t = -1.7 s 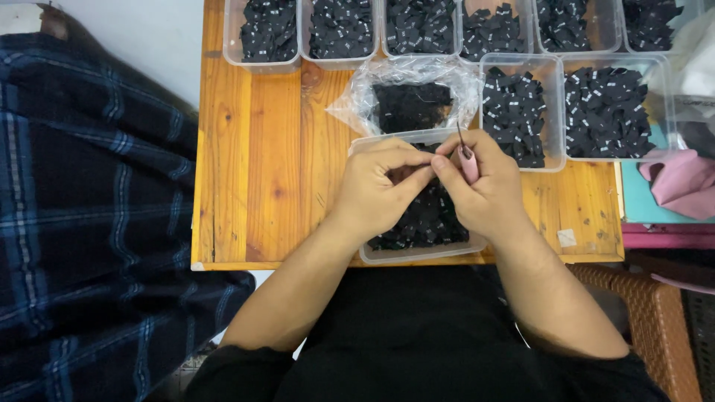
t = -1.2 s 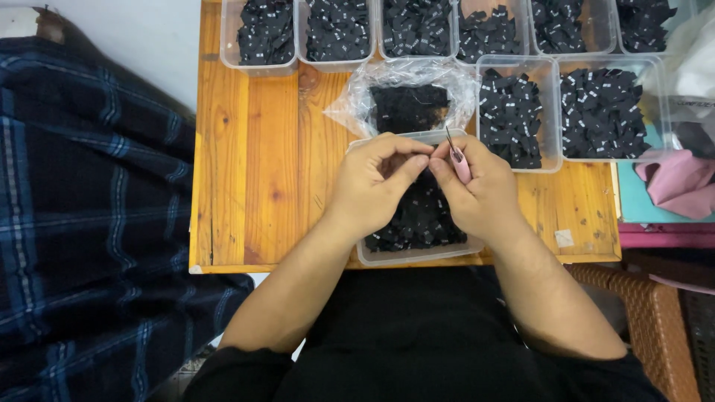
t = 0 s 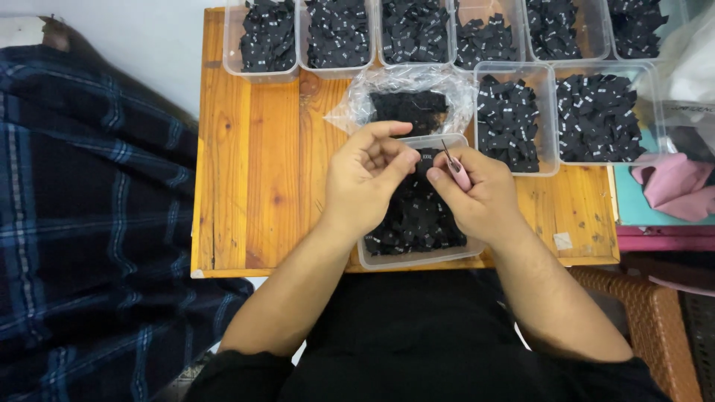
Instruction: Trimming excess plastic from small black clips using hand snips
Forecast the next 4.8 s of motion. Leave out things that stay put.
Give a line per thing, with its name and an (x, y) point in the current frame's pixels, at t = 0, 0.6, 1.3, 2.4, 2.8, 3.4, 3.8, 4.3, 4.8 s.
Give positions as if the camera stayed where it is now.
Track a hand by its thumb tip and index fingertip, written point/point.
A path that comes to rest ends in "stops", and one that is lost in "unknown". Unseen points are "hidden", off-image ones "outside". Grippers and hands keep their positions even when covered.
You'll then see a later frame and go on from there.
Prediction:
pink thread snips: (457, 169) (452, 170) (452, 173) (468, 146) (468, 147) (464, 153) (441, 166) (448, 164) (454, 141)
small black clip: hidden hidden hidden hidden hidden (392, 160) (402, 171) (401, 165) (411, 152)
left hand: (413, 153)/(409, 126) (382, 86)/(368, 79) (380, 51)/(392, 28) (386, 172)/(393, 161) (380, 176)/(386, 165) (389, 168)/(393, 152) (404, 183)/(404, 151) (394, 171)/(397, 140) (401, 156)/(397, 145)
right hand: (434, 170)/(435, 172) (428, 174)/(428, 170) (425, 180)/(425, 170) (449, 149)/(437, 151) (448, 150)/(438, 152) (439, 158)/(432, 155) (416, 171)/(416, 165) (423, 167)/(420, 160) (428, 149)/(427, 140)

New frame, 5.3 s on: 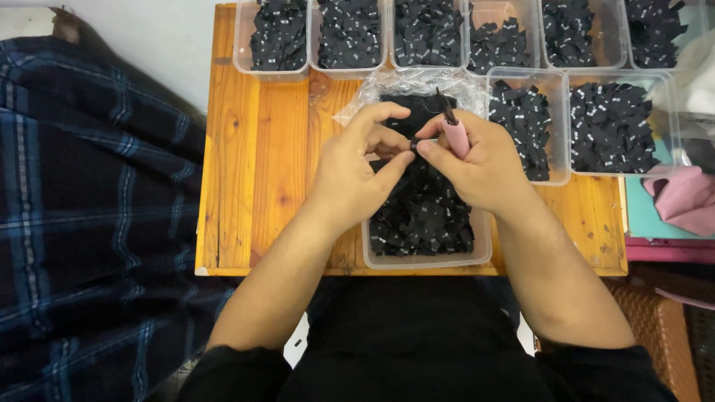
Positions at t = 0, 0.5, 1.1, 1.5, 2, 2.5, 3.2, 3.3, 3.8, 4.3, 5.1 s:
pink thread snips: (454, 130) (467, 119) (470, 116) (471, 117) (475, 116) (457, 131) (438, 149) (439, 149) (440, 150) (438, 150) (434, 148)
small black clip: (414, 144) (423, 132) (427, 130) (431, 129) (432, 132) (417, 123) (420, 131) stops
left hand: (409, 154)/(406, 115) (418, 139)/(414, 127) (418, 130)/(418, 119) (429, 134)/(427, 117) (429, 138)/(427, 122) (413, 126)/(413, 119) (418, 134)/(419, 126) (419, 135)/(419, 127) (419, 136)/(421, 130) (417, 137)/(419, 132) (413, 135)/(415, 134)
right hand: (424, 145)/(425, 136) (430, 137)/(430, 130) (436, 132)/(436, 132) (436, 131)/(436, 130) (439, 130)/(439, 130) (468, 133)/(437, 140) (441, 154)/(431, 155) (440, 153)/(431, 152) (441, 155)/(433, 157) (439, 153)/(435, 162) (435, 149)/(433, 167)

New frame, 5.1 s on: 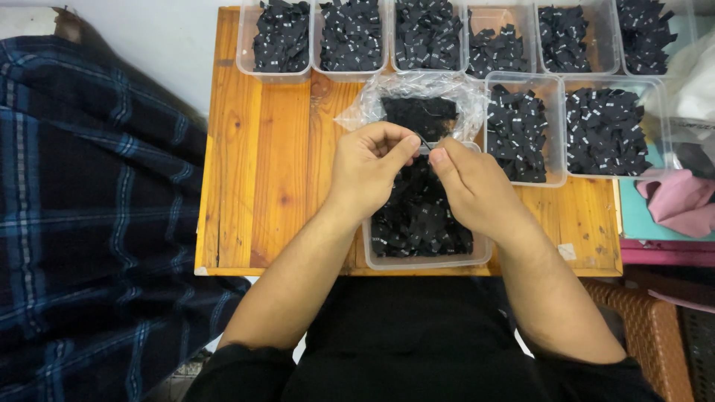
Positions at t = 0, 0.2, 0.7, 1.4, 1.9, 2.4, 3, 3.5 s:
pink thread snips: (435, 150) (438, 142) (479, 139) (492, 130) (488, 138) (488, 139) (494, 155) (503, 170)
left hand: (415, 136)/(416, 136) (414, 134)/(418, 130) (417, 133)/(420, 123) (461, 179)/(459, 173) (453, 178)/(452, 180) (452, 178)/(451, 179) (448, 174)/(443, 164) (433, 177)/(441, 179)
right hand: (436, 151)/(433, 168) (445, 148)/(434, 161) (482, 129)/(450, 135) (521, 115)/(470, 121) (496, 136)/(463, 133) (473, 143)/(460, 137) (474, 167)/(486, 151) (475, 199)/(505, 150)

